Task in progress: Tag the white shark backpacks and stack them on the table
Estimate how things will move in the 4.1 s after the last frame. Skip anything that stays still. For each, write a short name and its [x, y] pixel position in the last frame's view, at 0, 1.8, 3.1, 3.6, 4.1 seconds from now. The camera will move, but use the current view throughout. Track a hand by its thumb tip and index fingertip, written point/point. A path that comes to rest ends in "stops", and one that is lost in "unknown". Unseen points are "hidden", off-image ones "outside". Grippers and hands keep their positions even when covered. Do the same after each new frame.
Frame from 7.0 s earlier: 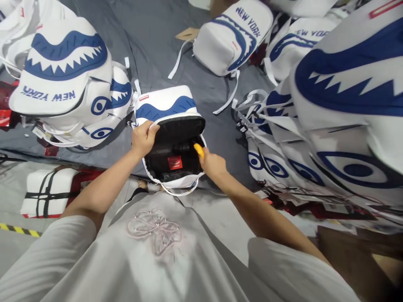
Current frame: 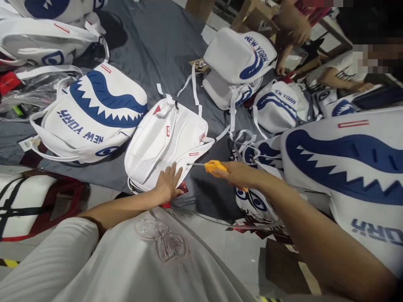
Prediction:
orange air blow gun: [215, 168] [171, 194] [183, 180] [187, 197] [179, 230]
white shark backpack: [167, 144] [174, 148] hidden [178, 144] [178, 147]
left hand: [182, 184]/[181, 167] [143, 152]/[153, 158] unknown
right hand: [211, 166]/[216, 171] [172, 200]/[176, 196] [183, 186]/[187, 182] [185, 198]/[189, 195] [176, 230]/[175, 224]

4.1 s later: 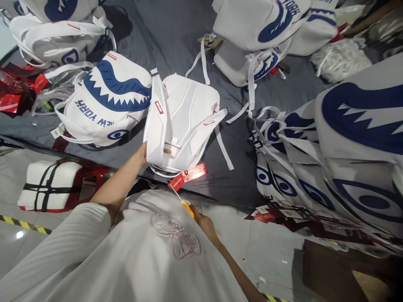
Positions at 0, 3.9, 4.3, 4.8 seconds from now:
orange air blow gun: [188, 209] hidden [189, 184] [182, 160]
white shark backpack: [183, 123] [192, 118] [188, 123] [195, 121]
left hand: [157, 138]/[165, 144] [198, 98]/[183, 113] [197, 100]/[185, 115] [201, 104]/[187, 116]

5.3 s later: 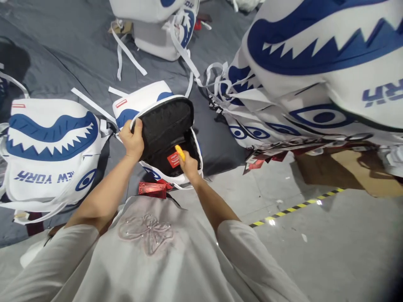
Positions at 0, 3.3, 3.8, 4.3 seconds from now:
orange air blow gun: [180, 153] hidden [211, 138] [212, 159]
white shark backpack: [159, 133] [160, 153] [152, 154] [152, 153]
left hand: [140, 119]/[136, 133] [129, 119]/[117, 118] [125, 172]/[126, 171] [124, 173]/[126, 172]

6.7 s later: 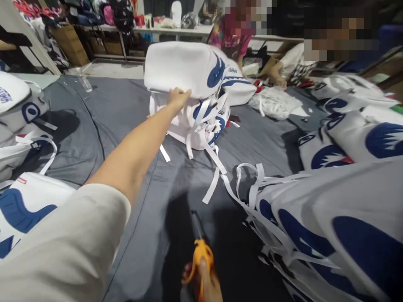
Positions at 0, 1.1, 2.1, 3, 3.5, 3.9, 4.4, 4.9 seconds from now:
orange air blow gun: [201, 255] [142, 226] outside [121, 277] outside [89, 298] outside outside
white shark backpack: [184, 70] [176, 80] stops
white shark backpack: [30, 210] [3, 264] [90, 292] outside [101, 288] outside [91, 301] outside
left hand: [186, 91]/[184, 95] [41, 294]/[41, 274] outside outside [43, 301]/[57, 294] outside/[62, 286] outside/[58, 288] outside
right hand: [200, 245]/[194, 245] [138, 219]/[142, 222] outside outside/[127, 292] outside outside/[103, 298] outside outside

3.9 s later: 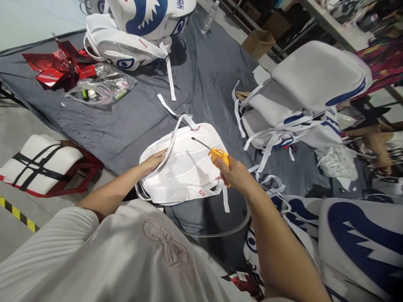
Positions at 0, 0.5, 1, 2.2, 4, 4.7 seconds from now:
orange air blow gun: [219, 157] [211, 172] [230, 220] [225, 221] [199, 209] [206, 215]
white shark backpack: [183, 164] [184, 165] [185, 164] [196, 168] [205, 168] [208, 169]
left hand: [167, 157]/[169, 150] [167, 161]/[170, 149] [182, 180]/[181, 178] [190, 184]/[189, 173] [175, 172]/[176, 178] [181, 176]/[184, 177]
right hand: [214, 158]/[214, 163] [213, 169]/[218, 172] [230, 221]/[226, 220] [223, 226]/[228, 228] [196, 212]/[200, 212] [202, 218]/[203, 218]

